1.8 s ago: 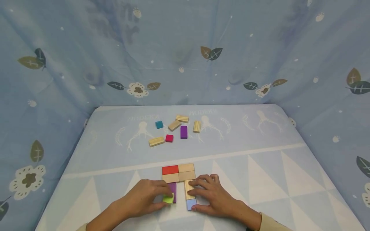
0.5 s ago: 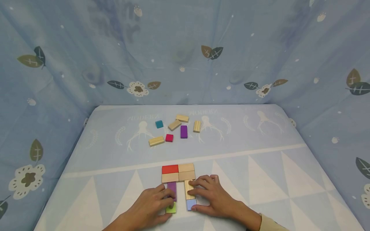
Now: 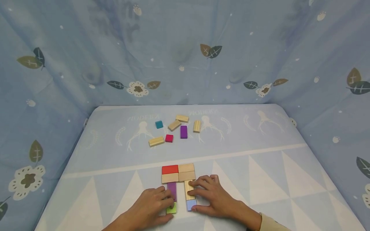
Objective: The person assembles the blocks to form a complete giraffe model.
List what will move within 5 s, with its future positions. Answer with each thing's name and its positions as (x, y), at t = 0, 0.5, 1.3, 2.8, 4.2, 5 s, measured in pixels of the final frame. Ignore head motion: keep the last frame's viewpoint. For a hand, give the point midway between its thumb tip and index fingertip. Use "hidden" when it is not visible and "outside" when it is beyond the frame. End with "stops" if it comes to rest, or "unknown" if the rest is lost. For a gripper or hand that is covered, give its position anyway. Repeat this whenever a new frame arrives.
striped wooden block: (197, 126) (197, 126) (197, 126) (200, 159) (199, 164) (199, 164)
left hand: (173, 212) (174, 199) stops
right hand: (188, 203) (188, 203) (193, 140) (199, 161) (190, 141) (185, 129)

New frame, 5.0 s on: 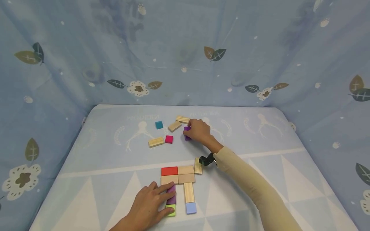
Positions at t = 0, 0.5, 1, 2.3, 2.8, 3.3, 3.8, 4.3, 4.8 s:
purple rectangular block: (187, 133) (195, 142) (197, 149) (199, 151) stops
striped wooden block: (182, 119) (182, 119) (182, 119) (182, 119) (191, 120) (194, 128) (195, 133) (195, 135) (196, 137)
right hand: (185, 130) (192, 138) (193, 145) (183, 122) (189, 120) (192, 128) (191, 135) (191, 136) (192, 139)

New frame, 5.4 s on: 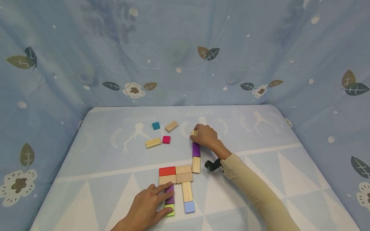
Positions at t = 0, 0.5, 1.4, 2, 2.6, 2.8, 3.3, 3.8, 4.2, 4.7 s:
plain tan wooden block: (172, 126) (172, 126) (172, 126) (172, 126) (172, 126) (172, 126) (172, 126) (172, 126) (170, 127) (184, 116)
right hand: (191, 134) (191, 137) (191, 136) (190, 134) (188, 135) (188, 134) (187, 134) (183, 129) (169, 127) (181, 116)

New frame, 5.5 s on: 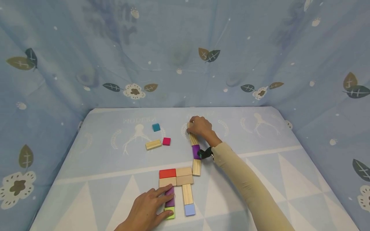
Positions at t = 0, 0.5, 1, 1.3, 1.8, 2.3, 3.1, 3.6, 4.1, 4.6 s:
small red square block: (166, 141) (166, 141) (166, 141) (165, 142) (184, 116) (188, 120) stops
right hand: (187, 126) (186, 126) (170, 123) (162, 140) (181, 118) (185, 118) (187, 119) (167, 118) (150, 130) (157, 129)

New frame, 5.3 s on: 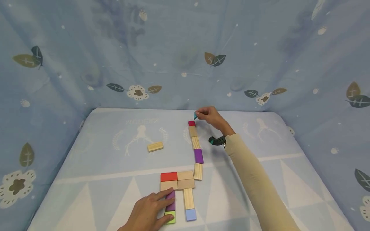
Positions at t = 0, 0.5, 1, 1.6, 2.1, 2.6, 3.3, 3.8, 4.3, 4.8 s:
left hand: (173, 210) (173, 210) (173, 210) (173, 210) (173, 210) (173, 210) (174, 209) (174, 209) (176, 187) (158, 147)
right hand: (194, 114) (197, 119) (196, 120) (195, 120) (189, 117) (189, 114) (185, 174) (186, 208) stops

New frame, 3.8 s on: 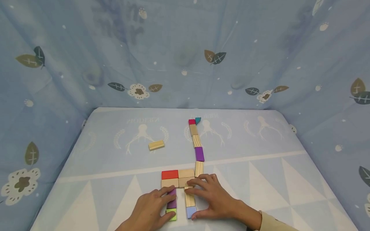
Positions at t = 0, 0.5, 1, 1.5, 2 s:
yellowish wooden block: (157, 145) (157, 145) (157, 145) (158, 147) (149, 167)
left hand: (174, 207) (177, 185) (159, 145) (155, 149) (148, 170)

